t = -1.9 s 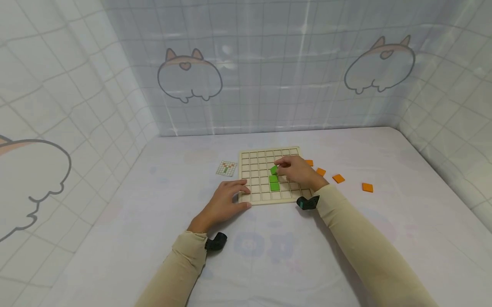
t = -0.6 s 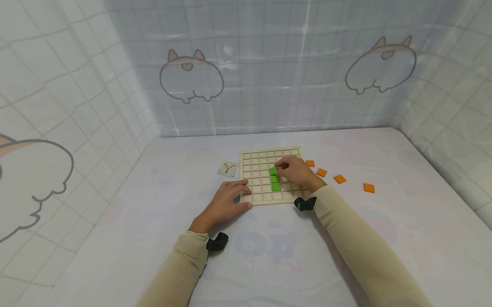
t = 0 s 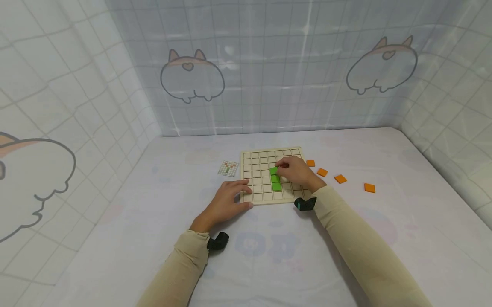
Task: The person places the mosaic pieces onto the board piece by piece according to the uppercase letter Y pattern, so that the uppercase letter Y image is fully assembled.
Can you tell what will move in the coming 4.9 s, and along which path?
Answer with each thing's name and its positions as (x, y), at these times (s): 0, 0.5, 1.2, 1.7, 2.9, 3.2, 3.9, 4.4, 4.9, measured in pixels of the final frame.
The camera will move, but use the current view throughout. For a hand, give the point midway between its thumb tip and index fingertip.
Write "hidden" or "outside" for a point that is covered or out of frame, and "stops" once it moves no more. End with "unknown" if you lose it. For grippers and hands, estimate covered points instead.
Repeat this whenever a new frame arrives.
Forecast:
orange square mosaic tile: (370, 188) (370, 188) (370, 188) (370, 188) (370, 188) (369, 188) (370, 187) (364, 181) (361, 177)
right hand: (270, 169) (269, 169) (288, 167) (311, 169) (365, 175) (362, 182) (360, 188) (353, 185) (351, 178)

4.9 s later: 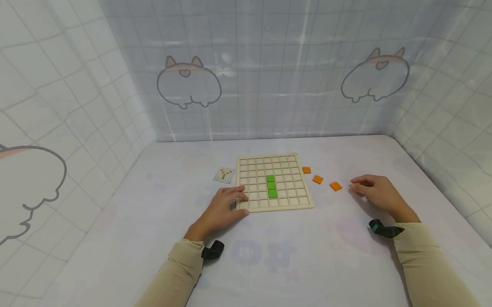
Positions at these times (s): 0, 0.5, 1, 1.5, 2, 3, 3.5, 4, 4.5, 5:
orange square mosaic tile: (356, 184) (346, 180) (325, 180) (305, 179) (278, 176) (267, 170) (266, 170) (264, 171) stops
right hand: (346, 185) (338, 179) (318, 180) (297, 178) (271, 175) (259, 170) stops

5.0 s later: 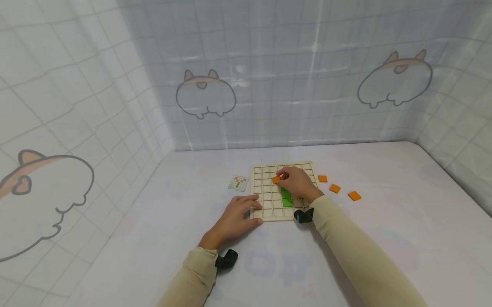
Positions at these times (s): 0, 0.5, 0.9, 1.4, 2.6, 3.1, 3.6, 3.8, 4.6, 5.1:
right hand: (271, 179) (270, 179) (270, 179) (271, 179) (296, 183) (314, 187) (335, 181) (345, 177) (350, 184) (349, 190)

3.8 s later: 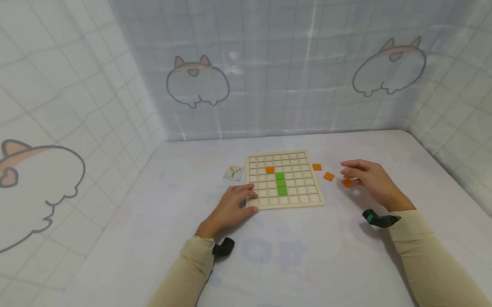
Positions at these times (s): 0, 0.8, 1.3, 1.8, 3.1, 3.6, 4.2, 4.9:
right hand: (339, 167) (343, 174) (342, 179) (339, 183) (339, 180) (340, 177) stops

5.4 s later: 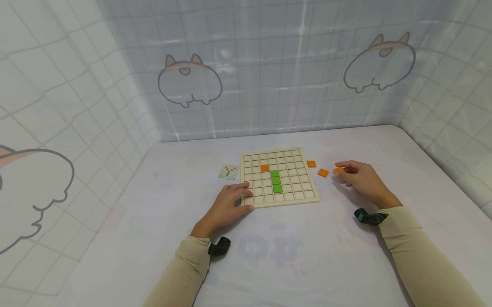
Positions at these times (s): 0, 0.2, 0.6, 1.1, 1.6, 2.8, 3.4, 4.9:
orange square mosaic tile: (339, 170) (336, 169) (326, 170) (312, 174) (292, 168) (267, 157) (262, 157) (255, 163)
right hand: (331, 170) (329, 169) (317, 171) (304, 174) (284, 169) (259, 157) (255, 156) (250, 162)

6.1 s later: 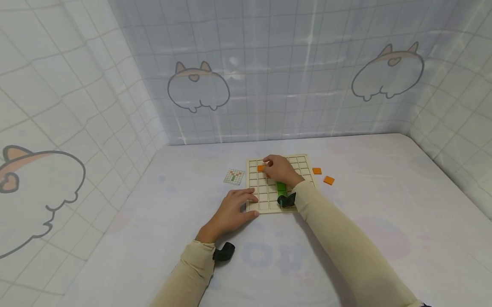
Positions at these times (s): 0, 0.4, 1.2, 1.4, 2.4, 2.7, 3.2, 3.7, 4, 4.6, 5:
right hand: (257, 164) (261, 163) (284, 170) (289, 175) (329, 168) (329, 172) (325, 179) stops

